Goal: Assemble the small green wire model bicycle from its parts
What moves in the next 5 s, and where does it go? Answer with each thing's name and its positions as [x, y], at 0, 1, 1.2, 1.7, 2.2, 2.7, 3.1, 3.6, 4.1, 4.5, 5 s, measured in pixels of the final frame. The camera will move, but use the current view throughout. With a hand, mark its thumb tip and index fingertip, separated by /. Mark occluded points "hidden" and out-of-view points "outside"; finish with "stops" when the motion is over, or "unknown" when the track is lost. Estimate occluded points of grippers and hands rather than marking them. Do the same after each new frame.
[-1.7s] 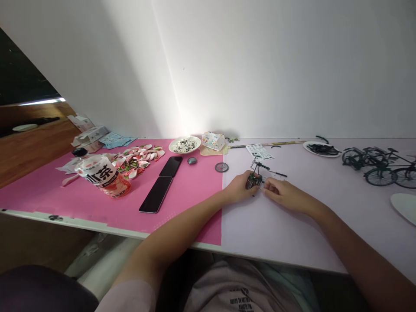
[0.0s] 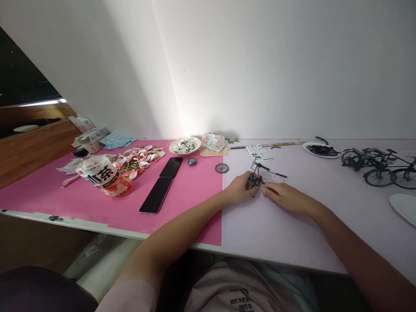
right hand: [262, 191]/[271, 199] [263, 194]/[264, 194] [262, 191]/[266, 194] [262, 185]/[265, 191] stops

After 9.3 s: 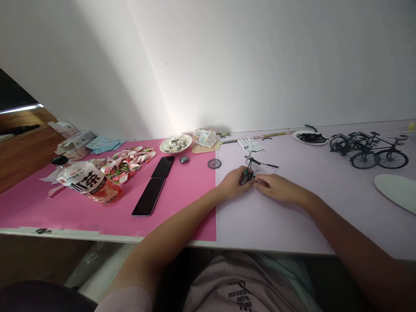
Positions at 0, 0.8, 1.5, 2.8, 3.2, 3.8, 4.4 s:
right hand: [256, 186]/[259, 190] [255, 187]/[260, 191] [256, 186]/[258, 190] [255, 182]/[257, 186] [254, 182]/[256, 186] [255, 178]/[254, 183] [254, 175]/[255, 183]

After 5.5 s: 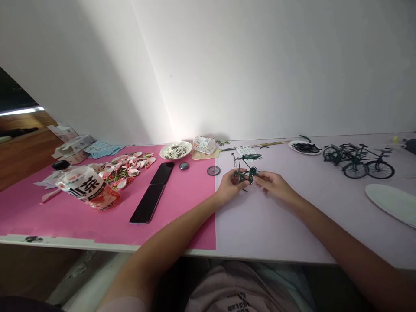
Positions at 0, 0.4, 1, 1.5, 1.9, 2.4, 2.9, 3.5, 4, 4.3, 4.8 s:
partly assembled green model bicycle: [244, 171] [246, 169] [252, 164] [245, 168] [227, 157] [214, 150] [218, 157] [230, 162] [231, 159] [231, 160] [227, 161]
left hand: [253, 183]/[246, 172] [250, 179]/[249, 176] [249, 177]/[248, 177] [246, 175]/[246, 172] [231, 163]/[229, 161] [218, 155]/[216, 153] [220, 163]/[220, 162] [231, 169]/[231, 167] [229, 164]/[221, 165] [233, 170]/[232, 164] [237, 166]/[233, 166]
right hand: [253, 176]/[253, 182] [254, 174]/[255, 180] [259, 170]/[260, 175] [259, 168]/[258, 173] [289, 160]/[293, 159] [242, 181]/[238, 174] [226, 156]/[227, 157] [235, 169]/[235, 170] [237, 167]/[238, 170] [237, 167]/[238, 172] [236, 170]/[234, 173]

